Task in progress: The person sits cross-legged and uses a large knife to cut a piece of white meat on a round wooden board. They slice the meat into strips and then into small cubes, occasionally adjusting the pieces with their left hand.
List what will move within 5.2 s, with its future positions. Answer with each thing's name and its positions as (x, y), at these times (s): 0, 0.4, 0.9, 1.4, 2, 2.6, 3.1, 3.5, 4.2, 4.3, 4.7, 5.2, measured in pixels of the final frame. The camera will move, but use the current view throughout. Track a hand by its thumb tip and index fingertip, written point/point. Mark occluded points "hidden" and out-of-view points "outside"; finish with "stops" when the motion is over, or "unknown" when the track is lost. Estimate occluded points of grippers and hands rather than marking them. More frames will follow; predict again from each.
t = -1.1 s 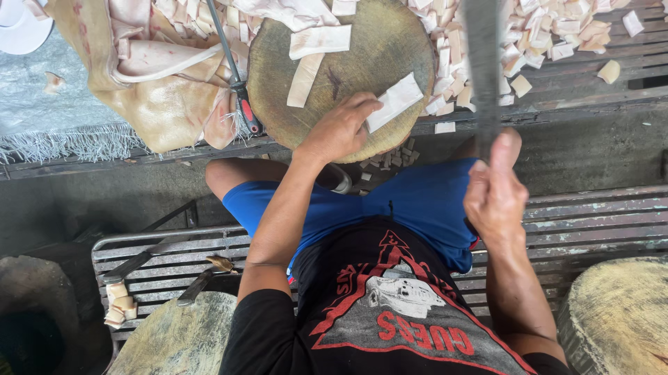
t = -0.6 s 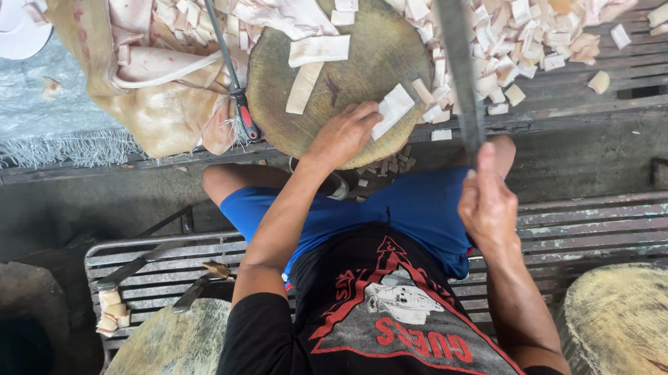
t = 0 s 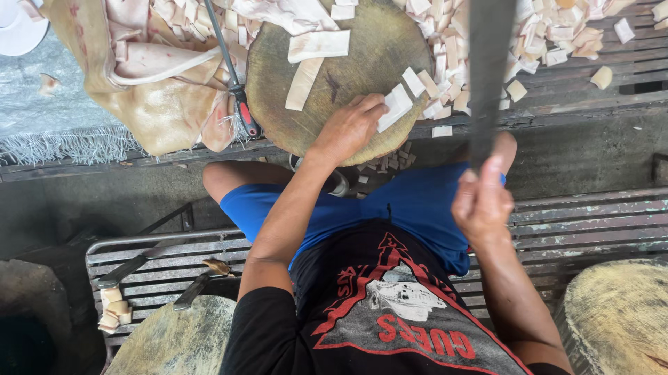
large steel knife: (488, 81) (476, 80) (484, 88) (421, 84) (484, 61) (516, 76) (496, 84) (486, 83) (397, 98) (424, 80) (411, 112) (447, 79)
narrow cream meat strip: (304, 84) (304, 84) (304, 84) (307, 73) (344, 67) (403, 101) (399, 104) (397, 102) (390, 106) (390, 106) (416, 92) hidden
wide white meat strip: (318, 45) (318, 45) (318, 45) (318, 45) (318, 45) (318, 45) (318, 45) (318, 45) (318, 45) (318, 45) (333, 48) (405, 116)
left hand: (373, 123)/(383, 111) (375, 122)/(382, 110) (375, 124)/(378, 111) (332, 99)/(307, 71) (353, 90)/(346, 67) (381, 124)/(383, 97) (385, 122)/(384, 98) (390, 119)/(388, 94) (361, 111)/(347, 75) (332, 76)/(314, 35) (326, 73)/(321, 48) (391, 118)/(389, 98)
right hand: (471, 175)/(492, 145) (473, 179)/(496, 149) (472, 187)/(495, 162) (447, 187)/(457, 154) (487, 145)/(503, 113) (484, 171)/(510, 146) (465, 176)/(478, 147) (475, 176)/(498, 148) (438, 186)/(441, 151) (449, 177)/(460, 144) (452, 190)/(454, 160) (464, 170)/(477, 139)

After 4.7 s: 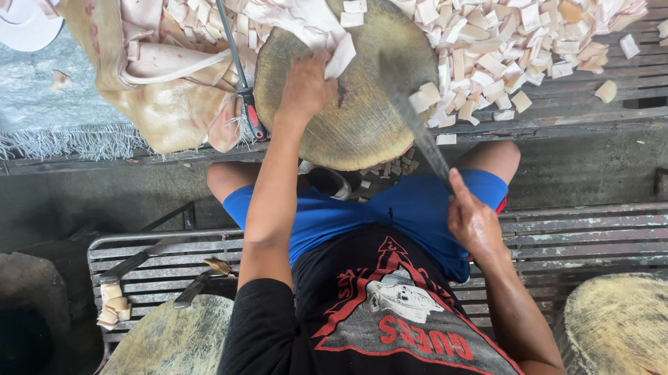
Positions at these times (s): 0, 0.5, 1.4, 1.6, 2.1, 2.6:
large steel knife: (413, 120) (449, 89) (504, 95) (418, 90) (399, 108) (407, 111)
wide white meat strip: (339, 56) (408, 124) (401, 127) (395, 127) stops
left hand: (331, 81)/(327, 56) (394, 126)/(393, 106) (384, 149)/(376, 132) (386, 147)/(378, 130) (390, 139)/(378, 127) (385, 141)/(365, 113)
right hand: (453, 198)/(455, 168) (465, 179)/(479, 148) (475, 191)/(496, 169) (454, 189)/(458, 156) (442, 192)/(442, 161) (440, 195)/(447, 164)

